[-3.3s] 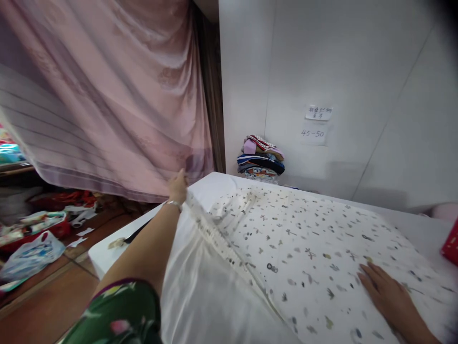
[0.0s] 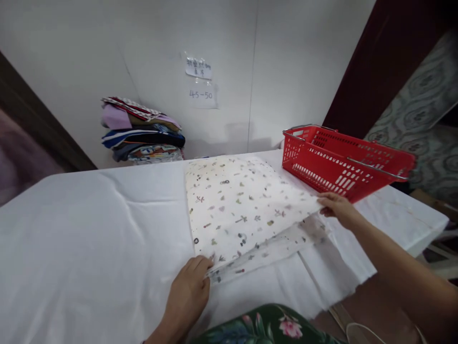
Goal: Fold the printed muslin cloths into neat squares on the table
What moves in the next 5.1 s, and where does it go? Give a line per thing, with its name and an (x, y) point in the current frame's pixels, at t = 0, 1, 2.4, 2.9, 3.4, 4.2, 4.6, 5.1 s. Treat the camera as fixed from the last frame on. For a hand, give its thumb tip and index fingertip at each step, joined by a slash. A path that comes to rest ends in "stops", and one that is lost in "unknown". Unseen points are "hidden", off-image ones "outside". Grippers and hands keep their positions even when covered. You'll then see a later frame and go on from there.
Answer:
left hand: (199, 279)/(213, 268) (202, 285)/(206, 284) (252, 254)/(256, 253) (254, 262)/(257, 263) (241, 258)/(245, 251) (236, 255)/(242, 242) stops
right hand: (316, 200)/(318, 197) (323, 228)/(327, 231) (317, 240)/(305, 237) (320, 240)/(311, 238) (308, 224)/(313, 233) unknown

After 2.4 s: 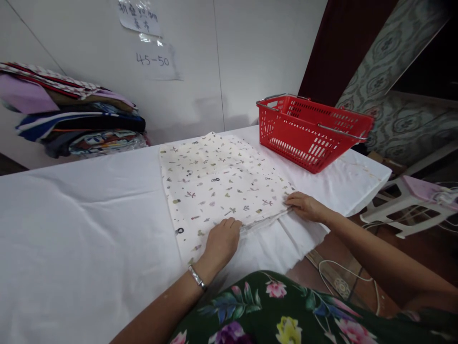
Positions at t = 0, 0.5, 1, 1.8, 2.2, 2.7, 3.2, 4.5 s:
left hand: (234, 231)/(239, 229) (237, 238)/(241, 238) (223, 237)/(227, 230) (219, 235)/(224, 222) (218, 235)/(224, 222) (218, 234)/(225, 222) stops
right hand: (293, 207)/(283, 206) (296, 207)/(288, 206) (285, 195)/(290, 201) unknown

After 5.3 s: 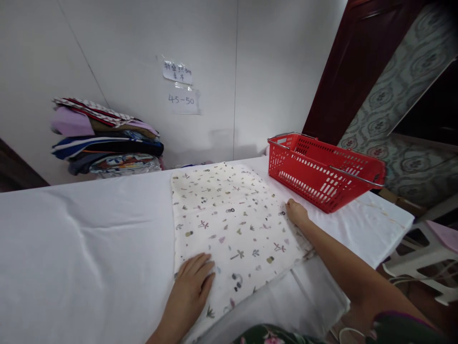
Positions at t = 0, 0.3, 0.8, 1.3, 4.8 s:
white printed muslin cloth: (230, 227) (230, 226) (234, 226) (236, 224) (234, 217)
left hand: (211, 275)/(215, 265) (211, 275)/(216, 266) (208, 273)/(212, 263) (206, 272)/(207, 256) (205, 271)/(205, 255)
right hand: (287, 204)/(288, 206) (284, 203)/(287, 206) (281, 202)/(282, 201) (262, 193)/(263, 187) (259, 176)/(262, 178)

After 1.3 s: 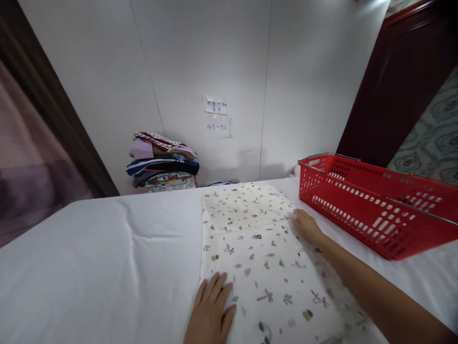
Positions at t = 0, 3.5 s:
white printed muslin cloth: (265, 253) (262, 244)
right hand: (293, 219)/(294, 212) (289, 199)/(293, 201)

